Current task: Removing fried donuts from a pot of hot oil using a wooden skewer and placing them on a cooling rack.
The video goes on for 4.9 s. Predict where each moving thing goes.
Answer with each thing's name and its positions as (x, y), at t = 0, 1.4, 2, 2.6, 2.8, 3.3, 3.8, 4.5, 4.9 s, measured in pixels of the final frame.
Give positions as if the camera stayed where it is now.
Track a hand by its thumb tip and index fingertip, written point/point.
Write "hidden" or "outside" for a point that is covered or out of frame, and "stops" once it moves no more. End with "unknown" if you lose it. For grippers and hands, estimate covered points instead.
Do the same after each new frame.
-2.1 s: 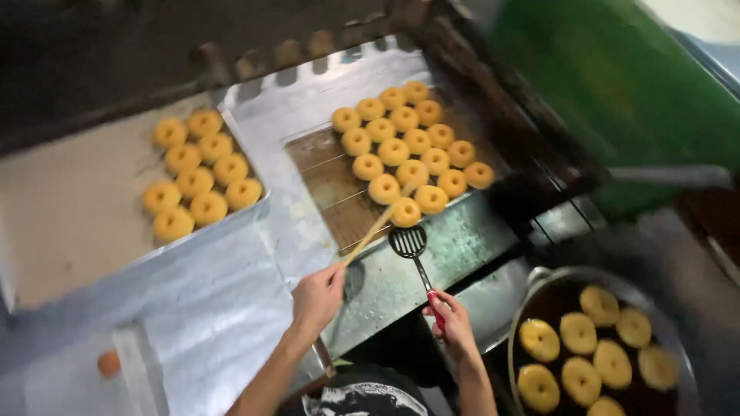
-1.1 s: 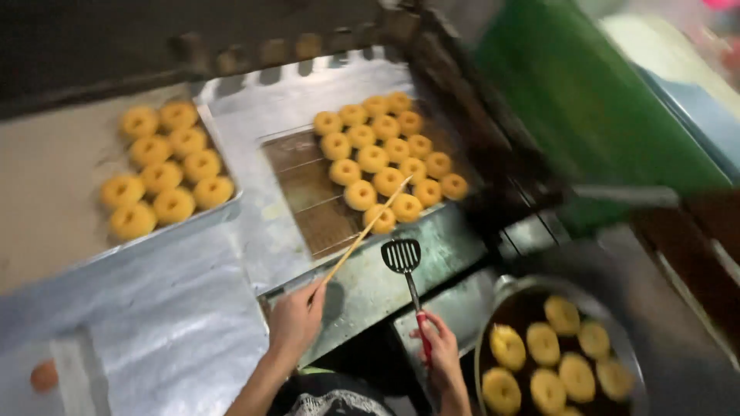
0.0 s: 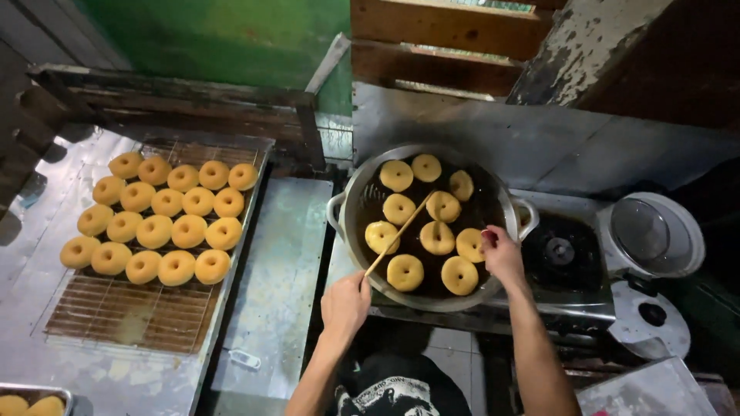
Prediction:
wooden skewer: (399, 235) (217, 373) (82, 395) (53, 360) (54, 356) (57, 352) (126, 349) (369, 248) (383, 239)
black slotted spatula with red handle: (478, 214) (375, 281) (171, 337) (101, 314) (103, 319) (97, 315) (142, 323) (468, 206) (466, 215)
golden fried donut: (461, 185) (355, 234) (139, 327) (53, 298) (59, 295) (55, 288) stops
golden fried donut: (427, 168) (427, 168) (427, 168) (427, 168) (427, 168) (427, 168) (427, 168) (427, 168) (443, 183)
left hand: (367, 279)/(369, 275) outside outside (92, 413)/(97, 406) (92, 410)/(97, 406) (94, 406)/(99, 402) outside/(159, 410) (339, 320)/(346, 313) (360, 308)/(363, 299)
right hand: (484, 238)/(488, 227) (393, 315)/(391, 301) (198, 336)/(192, 338) (130, 322)/(130, 318) (133, 324)/(131, 320) (123, 323)/(121, 319) (171, 333)/(169, 329) (470, 235)/(475, 221) (472, 236)/(475, 225)

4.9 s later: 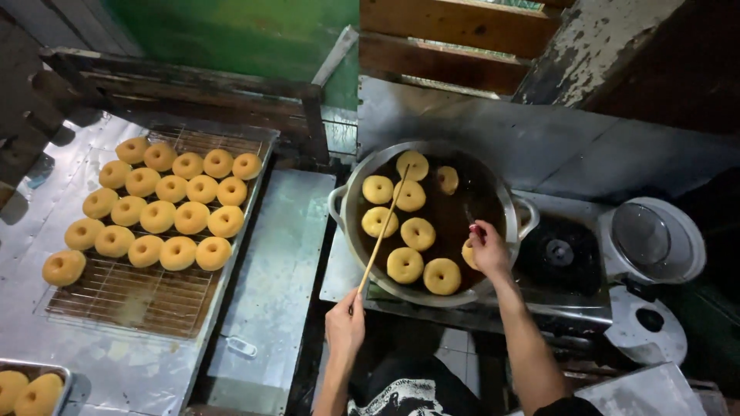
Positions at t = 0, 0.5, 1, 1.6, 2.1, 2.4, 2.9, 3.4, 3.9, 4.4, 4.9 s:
wooden skewer: (384, 230) (370, 254) (313, 293) (145, 361) (81, 398) (90, 381) (235, 252) (356, 226) (375, 224) (374, 226) (341, 238)
black slotted spatula with red handle: (467, 211) (447, 232) (394, 280) (246, 318) (124, 322) (127, 317) (336, 205) (432, 188) (433, 198) (422, 226) (404, 220)
golden fried donut: (446, 179) (421, 192) (370, 238) (221, 279) (95, 274) stops
golden fried donut: (412, 165) (412, 165) (412, 165) (412, 165) (412, 165) (412, 165) (412, 165) (412, 165) (400, 182) (387, 193) (371, 187)
left hand: (358, 297)/(361, 289) (348, 318)/(354, 311) (292, 382)/(296, 366) outside outside outside (226, 339)/(231, 325) (336, 281)/(339, 272) (354, 282)/(354, 272) (352, 286)/(354, 277) (329, 306)/(328, 295)
right hand: (472, 232)/(476, 221) (466, 261)/(460, 252) (411, 313)/(409, 297) (274, 335)/(268, 328) (146, 330)/(142, 330) (145, 324)/(145, 322) (349, 238)/(351, 225) (438, 215)/(443, 200) (445, 222)/(445, 215) (435, 241)/(429, 238) (418, 240)/(414, 233)

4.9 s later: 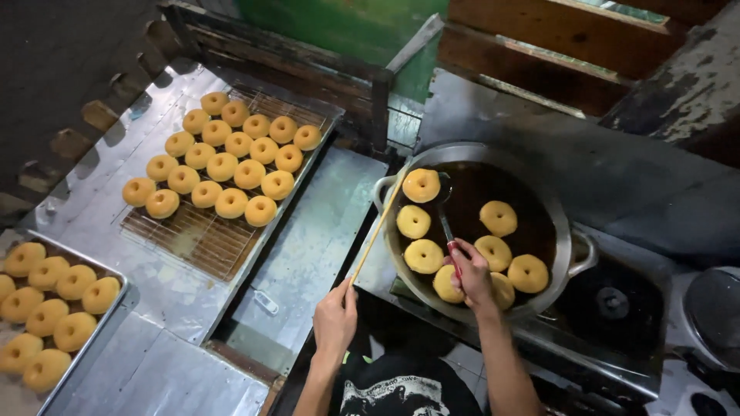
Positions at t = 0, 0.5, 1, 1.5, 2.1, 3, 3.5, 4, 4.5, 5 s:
wooden skewer: (378, 228) (318, 232) (167, 286) (147, 294) (292, 246) (374, 267) (277, 274) (159, 309) (258, 263) (396, 285)
black slotted spatula with red handle: (445, 225) (409, 245) (234, 270) (211, 262) (378, 233) (445, 285) (358, 274) (232, 268) (333, 262) (503, 325)
golden fried donut: (421, 185) (395, 202) (219, 251) (185, 220) stops
golden fried donut: (413, 221) (413, 221) (413, 221) (413, 221) (413, 221) (419, 249) (335, 235) (212, 234) stops
left hand: (351, 290)/(352, 278) (289, 312)/(293, 298) (170, 369)/(172, 356) (152, 368)/(156, 356) (264, 326)/(267, 311) (344, 340)/(347, 326) (254, 354)/(259, 340) (155, 401)/(158, 386) (228, 346)/(232, 331) (346, 330)/(350, 320)
right hand: (455, 249)/(453, 241) (419, 283)/(420, 268) (255, 281)/(254, 280) (228, 276)/(229, 276) (389, 279)/(392, 262) (464, 327)/(460, 310) (382, 312)/(378, 296) (248, 282)/(248, 280) (349, 301)/(350, 286) (509, 383)/(516, 362)

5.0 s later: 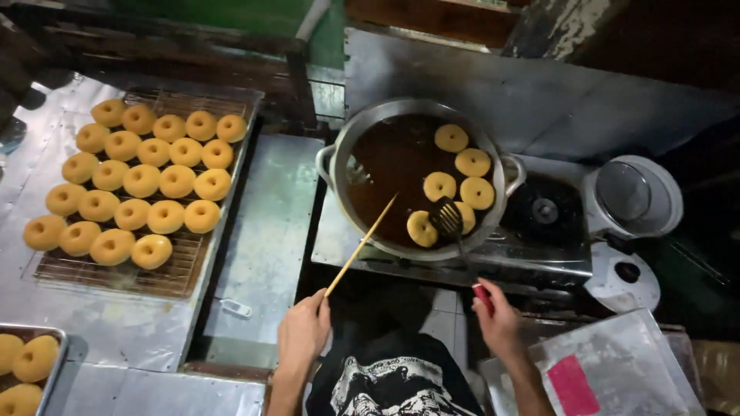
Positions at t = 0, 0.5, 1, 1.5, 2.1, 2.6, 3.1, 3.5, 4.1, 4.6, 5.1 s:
wooden skewer: (361, 246) (352, 253) (295, 254) (148, 339) (137, 345) (151, 329) (175, 297) (311, 241) (403, 269) (377, 277) (322, 274)
black slotted spatula with red handle: (462, 253) (434, 253) (384, 239) (226, 283) (215, 299) (223, 295) (237, 297) (377, 253) (496, 249) (458, 247) (417, 252)
golden fried donut: (423, 228) (396, 227) (356, 203) (208, 242) (188, 248) stops
golden fried donut: (460, 217) (460, 217) (460, 217) (460, 217) (460, 217) (460, 217) (460, 217) (460, 217) (457, 216) (422, 214) (379, 221)
left hand: (324, 301)/(326, 291) (327, 319)/(327, 306) (279, 342)/(279, 328) outside outside/(148, 415) outside/(156, 403) (180, 385)/(180, 372) (284, 325)/(284, 308) (363, 317)/(363, 313) (333, 352)/(334, 340) (289, 369)/(290, 355)
right hand: (479, 300)/(481, 281) (464, 288)/(455, 273) (414, 277)/(407, 263) (248, 307)/(246, 297) (229, 321)/(231, 313) (237, 314)/(238, 308) (255, 312)/(252, 309) (386, 289)/(386, 271) (505, 286)/(507, 269) (489, 282)/(478, 267) (446, 287)/(436, 270)

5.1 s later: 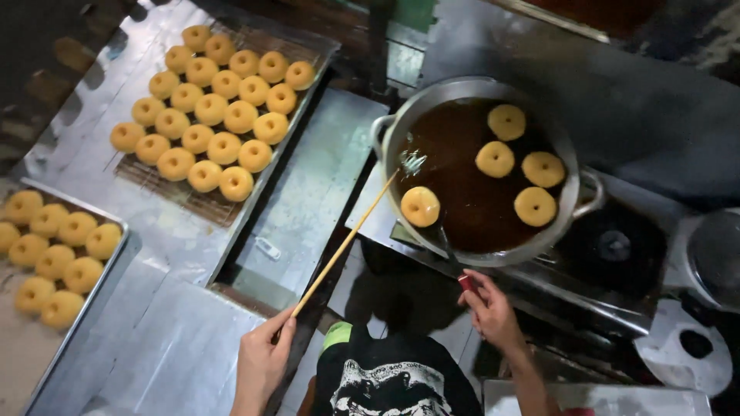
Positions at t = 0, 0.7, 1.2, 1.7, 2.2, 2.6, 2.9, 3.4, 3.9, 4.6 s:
wooden skewer: (346, 243) (130, 254) (80, 221) (90, 228) (224, 210) (432, 219) (458, 234) (431, 223) (345, 209) (164, 255)
black slotted spatula with red handle: (449, 248) (231, 235) (139, 206) (132, 205) (321, 163) (569, 240) (565, 240) (515, 240) (441, 236) (255, 226)
golden fried donut: (420, 206) (213, 208) (121, 163) (111, 162) stops
golden fried donut: (534, 206) (534, 206) (534, 206) (534, 206) (534, 206) (534, 206) (533, 200) (486, 189) (418, 194) (239, 198)
left hand: (291, 322)/(296, 309) (139, 325)/(147, 313) (94, 282)/(104, 276) (104, 283)/(110, 277) (208, 269)/(213, 256) (377, 262)/(382, 253) (408, 271)/(411, 264) (379, 288)/(382, 273) (308, 284)/(312, 271) (172, 325)/(181, 315)
right hand: (468, 293)/(464, 272) (257, 253)/(254, 247) (155, 220)/(157, 216) (149, 217)/(152, 215) (332, 207)/(337, 191) (550, 286)/(567, 270) (553, 284)/(568, 265) (529, 277)/(521, 261) (456, 278)/(455, 259) (281, 244)/(276, 237)

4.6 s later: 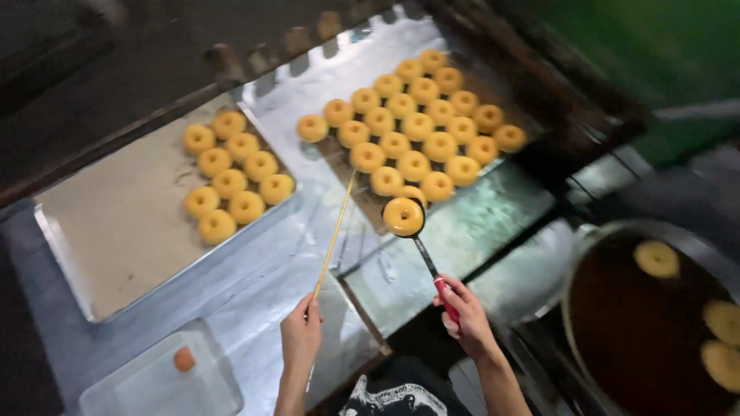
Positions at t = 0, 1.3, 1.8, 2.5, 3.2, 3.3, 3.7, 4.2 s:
wooden skewer: (334, 236) (491, 246) (655, 375) (651, 366) (521, 286) (503, 280) (375, 239) (307, 243)
black slotted spatula with red handle: (425, 257) (590, 280) outside (713, 400) (608, 346) (607, 340) (469, 267) (361, 222)
golden fried donut: (404, 216) (329, 150) stops
golden fried donut: (724, 364) (724, 364) (724, 364) (692, 325) (590, 287) (593, 282) (449, 219) (344, 176)
left hand: (313, 303)/(317, 295) (433, 303)/(437, 290) (587, 386)/(584, 377) (572, 393)/(570, 381) (452, 334)/(454, 322) (440, 328)/(445, 317) (338, 307)/(340, 295) (286, 303)/(295, 298)
right hand: (445, 288)/(437, 277) (582, 322)/(586, 308) outside outside (607, 393)/(605, 374) (605, 389)/(605, 369) (487, 311)/(480, 297) (376, 248)/(369, 242)

